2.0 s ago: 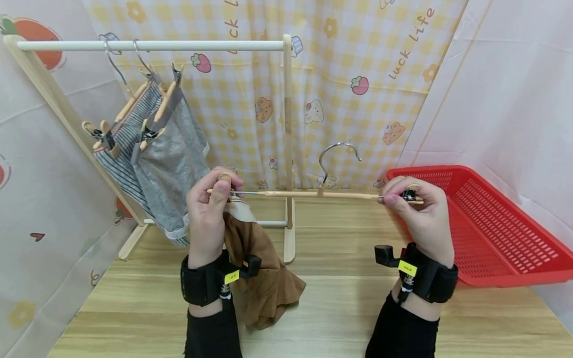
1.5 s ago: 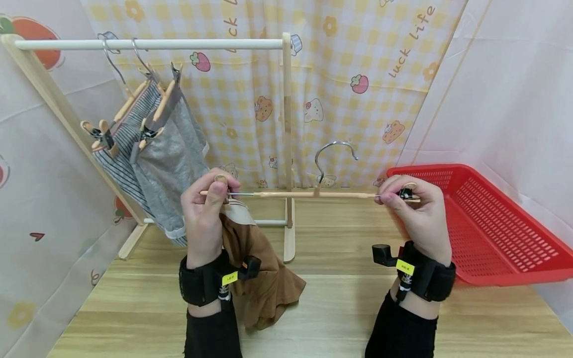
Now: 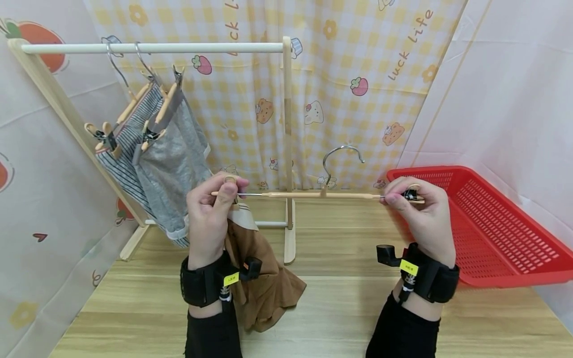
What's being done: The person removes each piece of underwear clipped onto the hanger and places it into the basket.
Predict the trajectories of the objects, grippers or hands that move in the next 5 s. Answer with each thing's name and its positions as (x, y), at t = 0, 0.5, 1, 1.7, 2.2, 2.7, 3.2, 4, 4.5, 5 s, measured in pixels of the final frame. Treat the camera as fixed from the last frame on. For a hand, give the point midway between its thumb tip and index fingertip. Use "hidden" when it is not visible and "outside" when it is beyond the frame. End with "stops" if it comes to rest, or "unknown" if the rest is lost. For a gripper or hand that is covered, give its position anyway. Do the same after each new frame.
brown underwear with cream waistband: (261, 271) (261, 272) (260, 272) (261, 272) (261, 274) (261, 275) (261, 275) (261, 277) (261, 277) (265, 288)

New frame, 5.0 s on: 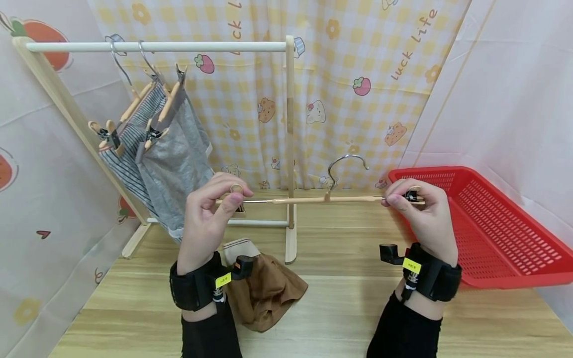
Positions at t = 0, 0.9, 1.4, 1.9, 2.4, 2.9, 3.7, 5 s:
wooden clip hanger with metal hook: (327, 199) (320, 193) (320, 193) (311, 196) (304, 192) (301, 192) (302, 197) (301, 198)
left hand: (243, 195) (243, 182) (245, 185) (232, 187) (226, 187) (220, 187) stops
right hand: (386, 198) (385, 199) (387, 197) (377, 195) (386, 185) (372, 177) (287, 215) (242, 255)

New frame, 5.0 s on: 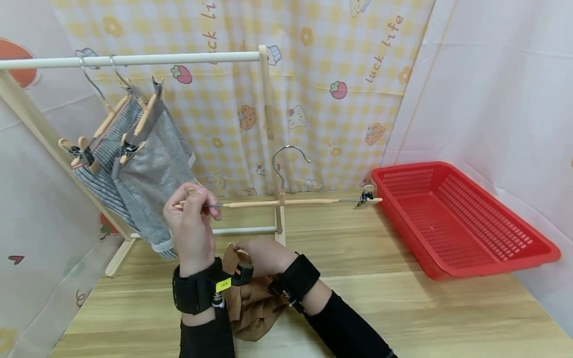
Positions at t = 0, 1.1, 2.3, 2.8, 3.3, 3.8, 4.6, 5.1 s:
brown underwear with cream waistband: (253, 297) (263, 280) (299, 243) (319, 225) (325, 207) (352, 185) (441, 159) (451, 169)
right hand: (230, 264) (267, 239) (321, 202) (333, 192) (348, 181) (372, 171) (397, 161) (420, 161)

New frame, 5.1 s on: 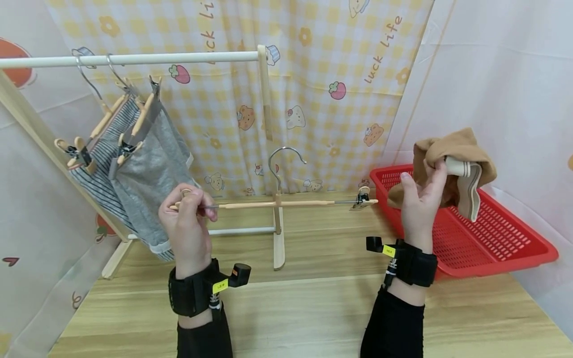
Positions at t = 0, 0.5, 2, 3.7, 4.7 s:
brown underwear with cream waistband: (450, 169) (449, 180) (442, 196) (429, 193) (439, 229)
right hand: (419, 162) (430, 162) (436, 173) (419, 188) (410, 167)

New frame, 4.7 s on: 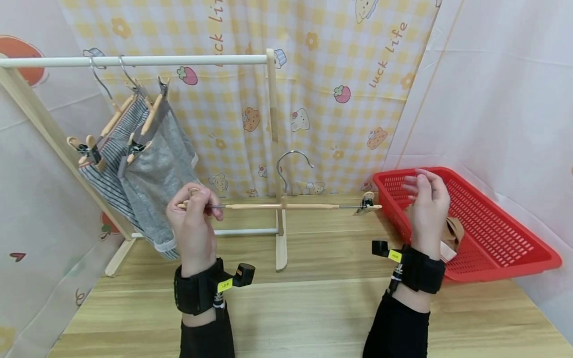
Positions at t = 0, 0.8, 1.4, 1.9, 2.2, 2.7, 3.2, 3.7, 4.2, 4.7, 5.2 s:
wooden clip hanger with metal hook: (284, 206) (290, 197) (290, 201) (293, 200) (295, 197) (299, 196) (302, 194) (304, 195) (308, 195) (305, 195) (302, 193)
left hand: (202, 198) (208, 198) (208, 200) (214, 193) (225, 186) (228, 186) (229, 190) (231, 192) (236, 194) (226, 191) (224, 191)
right hand: (414, 171) (364, 184) (354, 194) (358, 194) (359, 192) (367, 189) (371, 185) (372, 184) (373, 183) (370, 183) (354, 187)

